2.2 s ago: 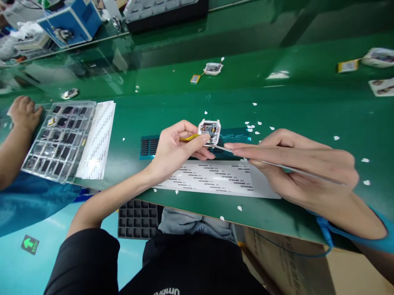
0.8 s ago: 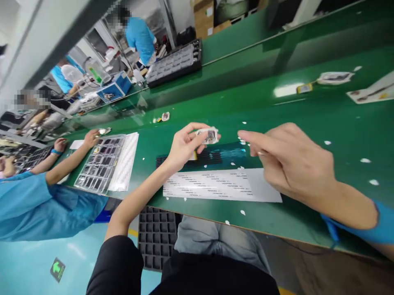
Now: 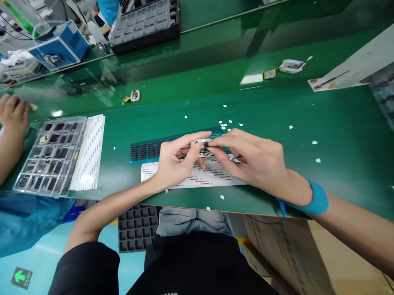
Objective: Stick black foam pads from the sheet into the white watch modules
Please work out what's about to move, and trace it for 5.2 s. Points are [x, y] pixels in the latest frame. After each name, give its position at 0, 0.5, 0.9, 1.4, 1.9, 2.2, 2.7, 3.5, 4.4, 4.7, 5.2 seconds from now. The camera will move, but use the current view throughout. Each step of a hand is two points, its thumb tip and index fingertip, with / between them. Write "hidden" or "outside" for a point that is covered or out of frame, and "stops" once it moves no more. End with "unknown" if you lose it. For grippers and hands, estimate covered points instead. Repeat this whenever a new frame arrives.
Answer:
metal tweezers: [234, 158] [238, 151] [235, 155] [227, 154] [232, 163] [230, 165] [240, 152] [221, 173] [253, 136] [265, 120] [248, 128]
white watch module with battery: [204, 148] [200, 148] [200, 150] [199, 148] [198, 147] [198, 147] [199, 146] [200, 149] [219, 166] [223, 175] [221, 171]
left hand: [205, 143]/[214, 138] [205, 141]/[206, 142] [206, 143]/[206, 144] [206, 141]/[201, 140] [203, 139]/[196, 140] [204, 139]/[197, 140] [206, 138]/[196, 139] [206, 149]/[199, 147] [222, 173]/[224, 167] [219, 179]/[225, 176] [218, 175]/[225, 171]
right hand: [212, 146]/[209, 146] [218, 140]/[213, 144] [223, 134]/[215, 136] [217, 140]/[209, 140] [223, 142]/[207, 147] [224, 143]/[204, 145] [215, 142]/[210, 142] [214, 147]/[202, 146] unknown

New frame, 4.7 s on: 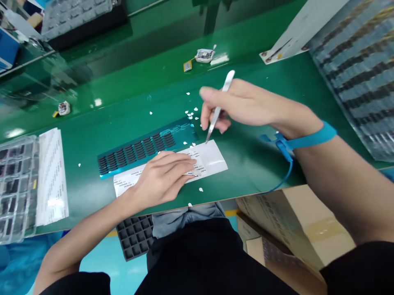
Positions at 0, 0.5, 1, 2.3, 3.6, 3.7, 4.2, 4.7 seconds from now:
metal tweezers: [220, 107] [208, 117] [201, 118] [211, 92] [189, 115] [188, 114] [196, 115] [199, 120]
white watch module with battery: [191, 173] [189, 168] [186, 167] [184, 167] [184, 156] [183, 156] [183, 161] [183, 165]
small white adhesive pad: hidden hidden hidden [189, 138] [174, 154] [173, 155] [176, 159] hidden
left hand: [192, 175]/[197, 171] [192, 170]/[197, 165] [190, 168]/[195, 164] [190, 168]/[191, 166] [191, 167]/[188, 147] [191, 166]/[189, 147] [185, 164]/[189, 153] [185, 166]/[192, 161]
right hand: [195, 94]/[205, 129] [186, 128]/[196, 142] [185, 137]/[199, 144] [194, 101]/[197, 121] [166, 133]/[184, 145] [166, 133]/[184, 145] [175, 137]/[184, 150] [175, 140]/[184, 154]

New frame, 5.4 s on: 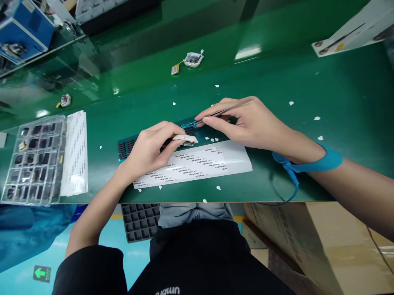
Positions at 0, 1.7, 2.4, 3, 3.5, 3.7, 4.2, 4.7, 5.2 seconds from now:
metal tweezers: [225, 111] [231, 137] [221, 159] [222, 154] [225, 158] [224, 155] [233, 143] [229, 148] [222, 142]
white watch module with battery: [186, 140] [159, 120] [163, 127] [168, 127] [168, 125] [160, 120] [86, 73] [88, 88] [88, 88]
white watch module with battery: [193, 60] [193, 60] [193, 60] [193, 60] [193, 60] [193, 60] [193, 60] [146, 66] [140, 80]
left hand: [185, 140]/[187, 140] [168, 121]/[164, 123] [174, 128]/[157, 134] [178, 128]/[165, 133] [177, 126]/[171, 118] [173, 121]/[167, 112] [113, 69]/[105, 64] [153, 74]/[156, 75] [152, 78]/[146, 74]
right hand: [201, 120]/[203, 134] [219, 122]/[192, 113] [200, 142]/[174, 136] [202, 143]/[175, 139] [203, 141]/[178, 137] [207, 138]/[181, 134] [216, 123]/[192, 123] [215, 127]/[184, 132] [206, 127]/[193, 129]

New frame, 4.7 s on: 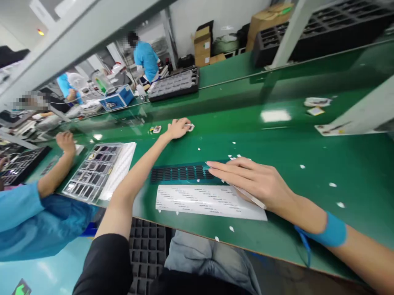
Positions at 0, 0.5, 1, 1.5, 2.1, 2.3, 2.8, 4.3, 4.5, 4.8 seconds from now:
metal tweezers: [240, 188] [237, 184] [245, 172] [233, 198] [220, 205] [235, 196] [234, 194] [253, 187] [237, 181] [236, 187]
white watch module with battery: [189, 127] [185, 136] [193, 158] [212, 184] [211, 189] [213, 188] [213, 189] [206, 181] stops
left hand: [189, 127]/[191, 127] [188, 129]/[185, 126] [202, 150]/[203, 152] [211, 181]/[224, 176] [211, 181]/[223, 180] [209, 175]/[219, 181] [209, 174]/[217, 179] [203, 172]/[211, 174] [204, 173]/[213, 176] [208, 172]/[214, 176]
right hand: [231, 172]/[207, 169] [224, 170]/[214, 169] [233, 168]/[219, 170] [215, 183]/[217, 178] [221, 182]/[215, 190] [217, 178]/[216, 183] [217, 178]/[217, 182] [245, 185]/[237, 185] [248, 182]/[227, 181] [223, 179]/[220, 179]

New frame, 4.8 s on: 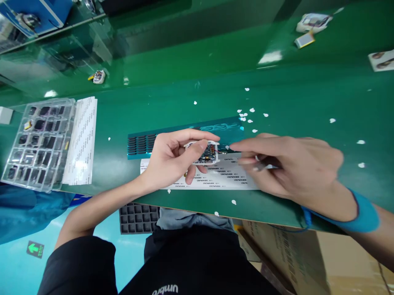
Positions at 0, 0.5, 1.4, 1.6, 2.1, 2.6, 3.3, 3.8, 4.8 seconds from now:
metal tweezers: [265, 164] [269, 164] [275, 173] [271, 175] [271, 177] [272, 177] [273, 176] [281, 161] [261, 175]
white watch module with battery: [207, 152] [212, 160] [212, 161] [212, 159] [213, 159] [213, 159] [213, 159] [211, 156] [211, 155]
left hand: [214, 142]/[219, 145] [226, 155]/[224, 159] [220, 155]/[227, 156] [220, 156]/[226, 152] [219, 157]/[229, 154] [218, 157]/[230, 154] [218, 158]/[230, 155] [213, 155]/[225, 147] [209, 157]/[225, 146]
right hand: [241, 151]/[232, 151] [225, 146]/[225, 147] [225, 148]/[222, 150] [229, 148]/[223, 151] [229, 149]/[222, 152] [229, 151]/[218, 153] [227, 149]/[223, 155] [236, 140]/[238, 140] [232, 144]/[228, 150]

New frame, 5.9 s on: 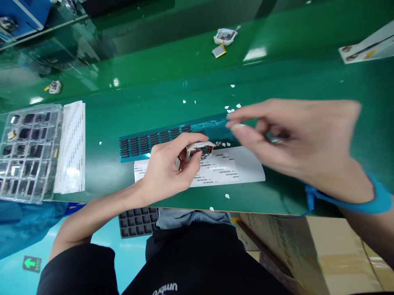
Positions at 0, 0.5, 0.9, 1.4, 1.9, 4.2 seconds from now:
metal tweezers: [248, 158] [250, 147] [246, 142] [242, 145] [233, 179] hidden
left hand: [197, 153]/[209, 142] [201, 149]/[210, 146] [201, 149]/[208, 146] [200, 152]/[201, 148] [198, 149]/[205, 143] unknown

